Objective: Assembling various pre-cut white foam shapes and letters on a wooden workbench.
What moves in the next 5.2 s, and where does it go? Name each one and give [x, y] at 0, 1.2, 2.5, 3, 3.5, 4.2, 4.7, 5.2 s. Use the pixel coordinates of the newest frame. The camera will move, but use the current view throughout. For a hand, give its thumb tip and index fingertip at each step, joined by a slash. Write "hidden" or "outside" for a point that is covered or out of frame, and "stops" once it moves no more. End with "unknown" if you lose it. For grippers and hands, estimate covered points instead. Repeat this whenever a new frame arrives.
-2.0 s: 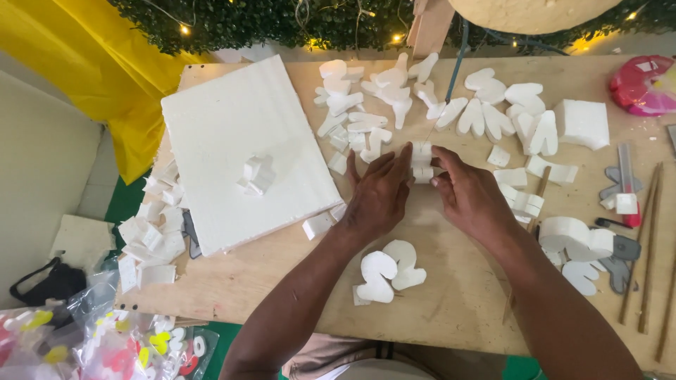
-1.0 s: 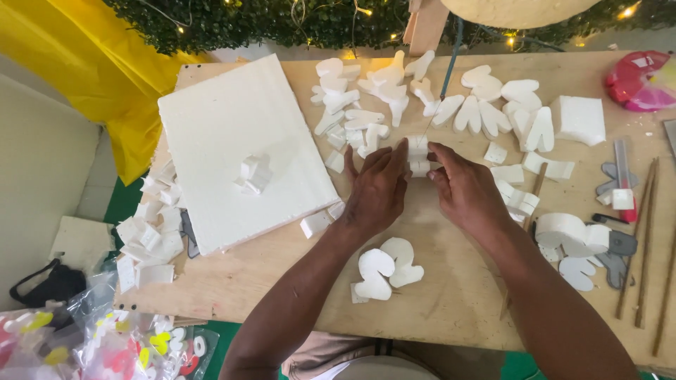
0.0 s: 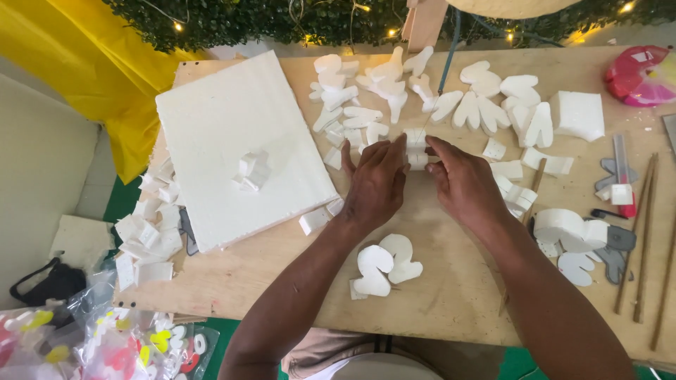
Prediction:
left hand: [402, 168]/[404, 139] [400, 164]/[406, 137] [400, 160]/[406, 134] [399, 159]/[405, 132] stops
right hand: [434, 165]/[428, 138] [433, 160]/[428, 133] [433, 156]/[427, 132] [433, 155]/[427, 128] stops

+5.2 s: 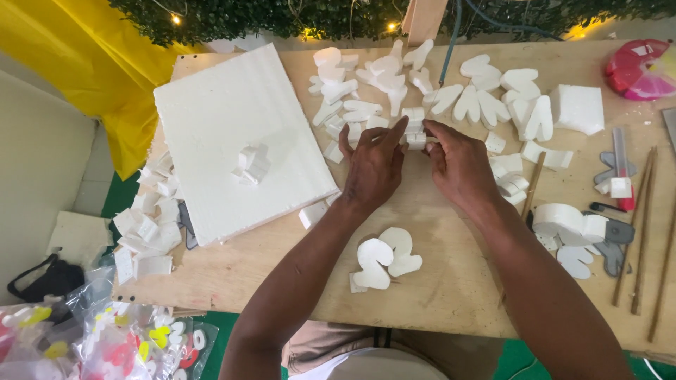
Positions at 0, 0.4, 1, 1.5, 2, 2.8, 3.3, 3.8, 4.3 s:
white foam letter S: [418, 129] [418, 127] [417, 125] [418, 123] [418, 121] [418, 117] [414, 117] [424, 115] [443, 118]
white foam letter S: [411, 129] [411, 127] [410, 125] [410, 123] [410, 121] [410, 117] [406, 117] [419, 117] [435, 120]
left hand: [398, 147]/[405, 120] [400, 147]/[405, 120] [400, 147]/[404, 118] [400, 145]/[405, 116] [397, 145]/[405, 115] [397, 146]/[404, 125] [394, 142]/[401, 126] [392, 141]/[397, 125] [381, 138]/[386, 120]
right hand: [435, 144]/[424, 124] [435, 145]/[421, 128] [437, 144]/[422, 129] [435, 144]/[422, 128] [433, 143]/[421, 126] [429, 141]/[424, 123] [427, 132]/[421, 120] [433, 126]/[430, 113] [450, 131]/[455, 123]

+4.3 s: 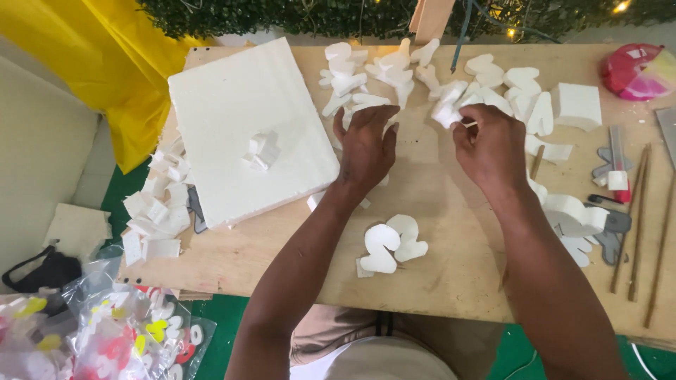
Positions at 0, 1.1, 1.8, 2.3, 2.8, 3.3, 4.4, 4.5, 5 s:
white foam letter S: [451, 109] [432, 161] [421, 163] [425, 162] [427, 159] [428, 152] stops
white foam letter S: [444, 111] [421, 160] [413, 163] [417, 163] [420, 159] [420, 152] stops
left hand: [391, 127]/[396, 110] [412, 169]/[416, 143] [415, 171]/[416, 141] [412, 163]/[411, 142] [415, 154]/[417, 136] [420, 167]/[414, 135] stops
right hand: [458, 122]/[462, 114] [443, 178]/[443, 150] [428, 183]/[432, 163] [435, 175]/[436, 158] [433, 180]/[434, 157] [435, 176]/[429, 151] [435, 168]/[428, 147] stops

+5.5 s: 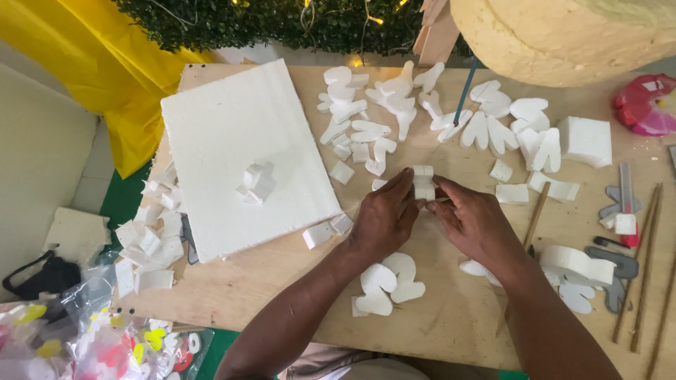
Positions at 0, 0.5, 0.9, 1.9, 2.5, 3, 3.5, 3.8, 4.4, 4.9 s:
white foam letter S: [428, 183] [428, 181] [429, 180] [429, 179] [428, 185] [430, 194] [434, 201] [432, 204] [432, 210] [430, 218]
white foam letter S: [419, 183] [420, 181] [420, 180] [420, 179] [420, 185] [420, 194] [422, 201] [420, 204] [420, 208] [418, 216]
left hand: [420, 202]/[413, 174] [421, 199]/[414, 172] [420, 198]/[414, 171] [420, 198]/[413, 171] [420, 205]/[414, 178] [419, 219]/[408, 172] [424, 232]/[416, 184] [415, 222]/[410, 182] [418, 216]/[419, 186] [416, 212]/[424, 188]
right hand: [436, 204]/[431, 182] [437, 202]/[431, 180] [437, 201]/[432, 179] [435, 201]/[431, 180] [434, 210]/[432, 186] [433, 221]/[439, 191] [437, 214]/[449, 197] [431, 219]/[441, 190] [432, 221]/[436, 189] [434, 226]/[432, 195]

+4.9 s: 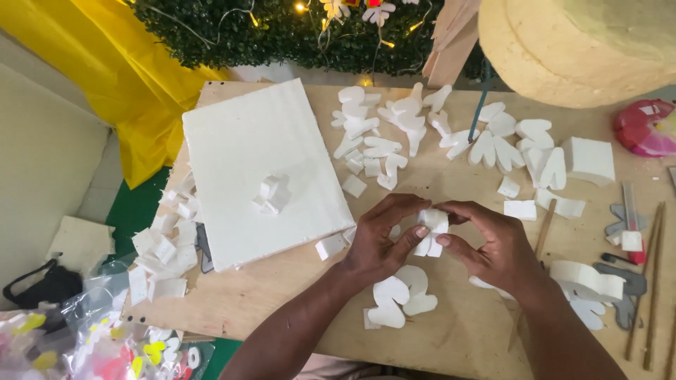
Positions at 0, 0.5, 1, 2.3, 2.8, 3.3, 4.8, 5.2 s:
white foam letter S: [437, 231] [439, 235] [439, 247] [440, 224] [437, 230] [438, 231] [444, 223] [443, 225]
white foam letter S: [426, 229] [427, 235] [424, 249] [426, 222] [424, 229] [422, 233] [392, 214] [392, 217]
left hand: [424, 225]/[432, 202] [424, 224]/[433, 205] [423, 230]/[432, 220] [434, 235]/[433, 204] [432, 234]/[425, 207] [427, 228]/[427, 209] [378, 199]/[406, 185] [375, 197]/[408, 188]
right hand: [441, 239]/[439, 209] [446, 238]/[443, 214] [443, 241]/[433, 225] [439, 248]/[436, 202] [438, 254]/[434, 205] [446, 251]/[438, 207] [465, 238]/[451, 195] [462, 240]/[448, 197]

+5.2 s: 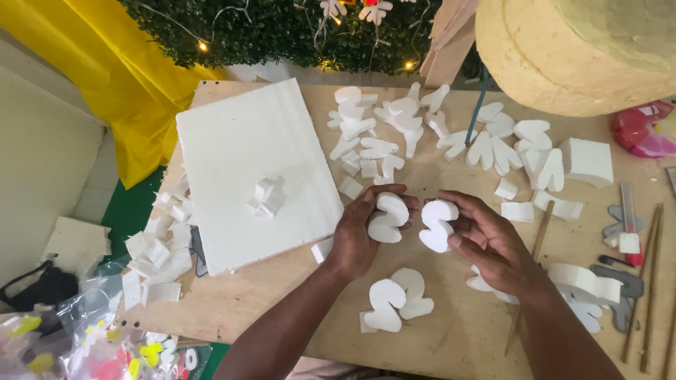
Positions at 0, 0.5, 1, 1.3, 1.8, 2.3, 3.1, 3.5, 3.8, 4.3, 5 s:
white foam letter S: [438, 225] [439, 230] [441, 230] [441, 230] [475, 230] [444, 214] [433, 236] [431, 256] stops
white foam letter S: [388, 217] [390, 220] [388, 222] [391, 221] [396, 221] [410, 231] [390, 214] [405, 227] [423, 220] stops
left hand: [370, 197]/[404, 188] [395, 198]/[407, 195] [376, 193]/[409, 197] [393, 198]/[410, 199] [397, 206]/[411, 197] [432, 252]/[434, 199] [407, 210]/[407, 192] [392, 200]/[421, 195] [426, 231]/[426, 199] [427, 233]/[420, 199] [426, 232]/[413, 203]
right hand: [458, 240]/[444, 197] [458, 245]/[445, 201] [455, 247]/[446, 199] [461, 246]/[447, 200] [499, 234]/[467, 188] [445, 238]/[449, 188] [429, 262]/[427, 216] [439, 237]/[437, 214] [441, 233]/[436, 210] [434, 241]/[424, 217] [426, 244]/[425, 216]

